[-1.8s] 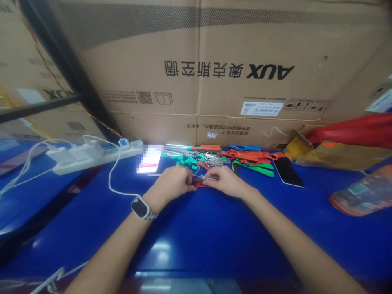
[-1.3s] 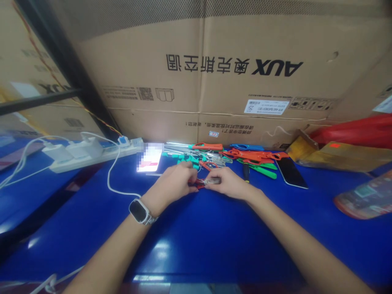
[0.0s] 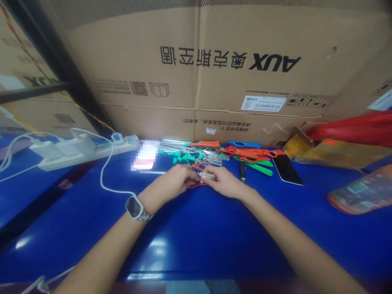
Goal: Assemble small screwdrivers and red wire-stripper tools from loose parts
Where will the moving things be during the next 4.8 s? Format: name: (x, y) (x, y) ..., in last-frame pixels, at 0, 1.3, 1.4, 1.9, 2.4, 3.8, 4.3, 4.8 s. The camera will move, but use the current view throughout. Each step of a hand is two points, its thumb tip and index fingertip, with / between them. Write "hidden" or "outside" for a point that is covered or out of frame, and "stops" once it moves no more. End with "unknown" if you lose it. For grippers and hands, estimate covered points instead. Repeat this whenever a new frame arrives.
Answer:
teal plastic trigger: hidden hidden hidden hidden hidden (194, 162) (194, 166) (191, 171)
left hand: (193, 181)/(200, 184) (197, 183)/(197, 189) (197, 184)/(200, 187) (179, 170)/(186, 171) (173, 157)/(176, 157) (196, 169)/(199, 158) (196, 161)/(194, 166) (190, 171)/(196, 168)
right hand: (202, 178)/(203, 181) (205, 175)/(201, 171) (204, 180)/(202, 181) (202, 187)/(202, 188) (202, 166)/(199, 167) (197, 159)/(198, 162) (196, 166)/(197, 166) (195, 171)/(196, 173)

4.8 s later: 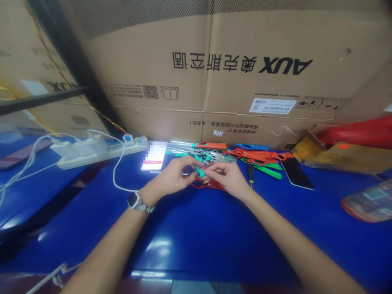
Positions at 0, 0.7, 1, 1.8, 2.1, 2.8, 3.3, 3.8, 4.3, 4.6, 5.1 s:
teal plastic trigger: (200, 172) (197, 179) (197, 182) (200, 182) (200, 182) (201, 182) (201, 183) (200, 183) (204, 183) hidden hidden
left hand: (199, 172)/(204, 170) (192, 178)/(198, 179) (193, 179)/(198, 181) (193, 184)/(200, 181) (192, 187)/(194, 187) (190, 186)/(193, 190) (190, 186)/(193, 190) (193, 187)/(194, 189) (205, 186)/(208, 183) (205, 187)/(206, 187) (205, 187)/(206, 188)
right hand: (204, 173)/(204, 175) (206, 185)/(203, 186) (206, 185)/(203, 187) (201, 185)/(202, 182) (201, 186)/(199, 182) (200, 184)/(201, 183) (201, 183)/(203, 188) (210, 184)/(206, 179) (219, 175)/(216, 174) (216, 175)/(214, 173) (213, 178)/(210, 176)

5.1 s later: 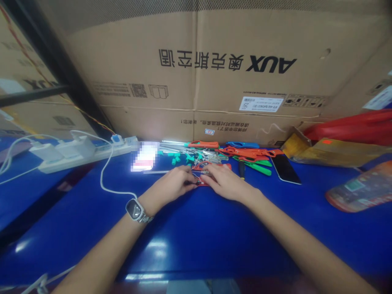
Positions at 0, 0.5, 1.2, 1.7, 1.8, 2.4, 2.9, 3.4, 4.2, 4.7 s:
silver metal tube: (157, 172) (157, 172) (157, 172) (157, 172) (157, 172) (157, 172) (157, 172) (145, 179) (148, 179) (145, 183)
left hand: (196, 186)/(198, 187) (197, 186)/(198, 187) (196, 187)/(198, 176) (195, 189)/(191, 182) (194, 188)/(190, 181) (191, 187)/(186, 181) (191, 185)/(186, 180) (180, 183)/(183, 181) (177, 179)/(183, 176) (177, 178)/(178, 180)

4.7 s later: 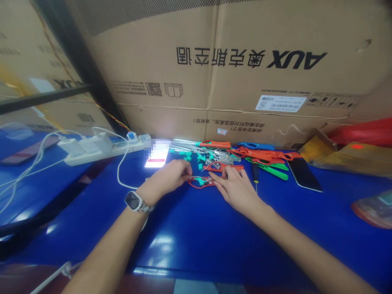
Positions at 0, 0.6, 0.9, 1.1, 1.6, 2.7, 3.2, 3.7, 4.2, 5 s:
red plastic handle shell, upper half: (224, 168) (224, 168) (224, 168) (224, 168) (224, 168) (218, 172) (206, 179) (204, 181) (205, 182) (208, 176)
silver metal tube: (160, 180) (157, 183) (156, 184) (156, 184) (156, 184) (178, 180) (174, 180) hidden hidden hidden
left hand: (189, 177)/(189, 178) (194, 184)/(192, 181) (198, 186)/(199, 182) (198, 186)/(198, 182) (202, 190)/(197, 180) (193, 160)/(188, 165) (186, 183)/(189, 179) (187, 184)/(189, 180) (189, 184)/(189, 182) (202, 180)/(202, 176)
right hand: (215, 182)/(210, 173) (216, 182)/(209, 174) (215, 182)/(209, 174) (216, 182)/(209, 174) (215, 184)/(209, 173) (211, 178)/(207, 164) (202, 187)/(202, 176) (200, 190)/(198, 180) (198, 190)/(200, 181) (209, 180)/(211, 179)

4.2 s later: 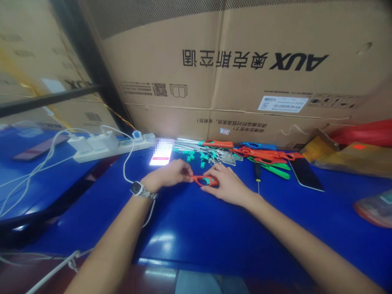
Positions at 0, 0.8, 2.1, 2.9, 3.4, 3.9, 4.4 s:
red plastic handle shell, lower half: (208, 184) (211, 176) (216, 178) (178, 185) hidden hidden hidden
red plastic handle shell, upper half: (208, 180) (212, 174) (217, 177) (176, 186) hidden hidden hidden
silver metal tube: hidden hidden (198, 123) (203, 131) (215, 149) (217, 154) (216, 160)
teal plastic collar: hidden hidden hidden (204, 160) (223, 155) (240, 150) (236, 152)
left hand: (193, 181)/(192, 180) (206, 177)/(205, 174) (208, 138)/(212, 151) (201, 150)/(196, 160) (203, 162)/(198, 168) (202, 166)/(195, 172) (206, 169)/(200, 174)
right hand: (202, 187)/(203, 179) (212, 178)/(214, 176) (211, 170)/(207, 181) (202, 165)/(206, 166) (222, 159)/(228, 158) (241, 152)/(241, 151) (239, 151)/(238, 151)

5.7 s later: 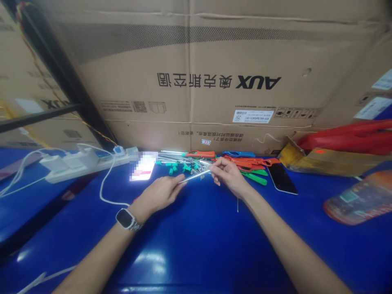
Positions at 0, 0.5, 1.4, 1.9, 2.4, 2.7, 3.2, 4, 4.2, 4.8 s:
silver metal tube: (195, 176) (198, 177) (198, 177) (199, 179) (198, 173) (199, 177) (200, 178) (205, 171) (205, 172) (209, 174)
teal plastic collar: (211, 168) (214, 171) hidden hidden (214, 167) hidden hidden (187, 179) stops
left hand: (186, 184)/(181, 190) (188, 186)/(182, 190) (190, 186)/(187, 186) (189, 186)/(184, 190) (187, 183)/(182, 186) (189, 185)/(183, 188) (189, 185)/(185, 187) (184, 185)/(186, 174) (185, 186)/(187, 177) (191, 184)/(184, 188)
right hand: (210, 168)/(216, 170) (213, 161)/(214, 174) (210, 160)/(210, 176) (209, 164)/(208, 178) (215, 154)/(218, 172) (212, 162)/(219, 177) (207, 164)/(216, 177) (187, 183)/(187, 177) (187, 184)/(186, 178) (193, 175)/(198, 178)

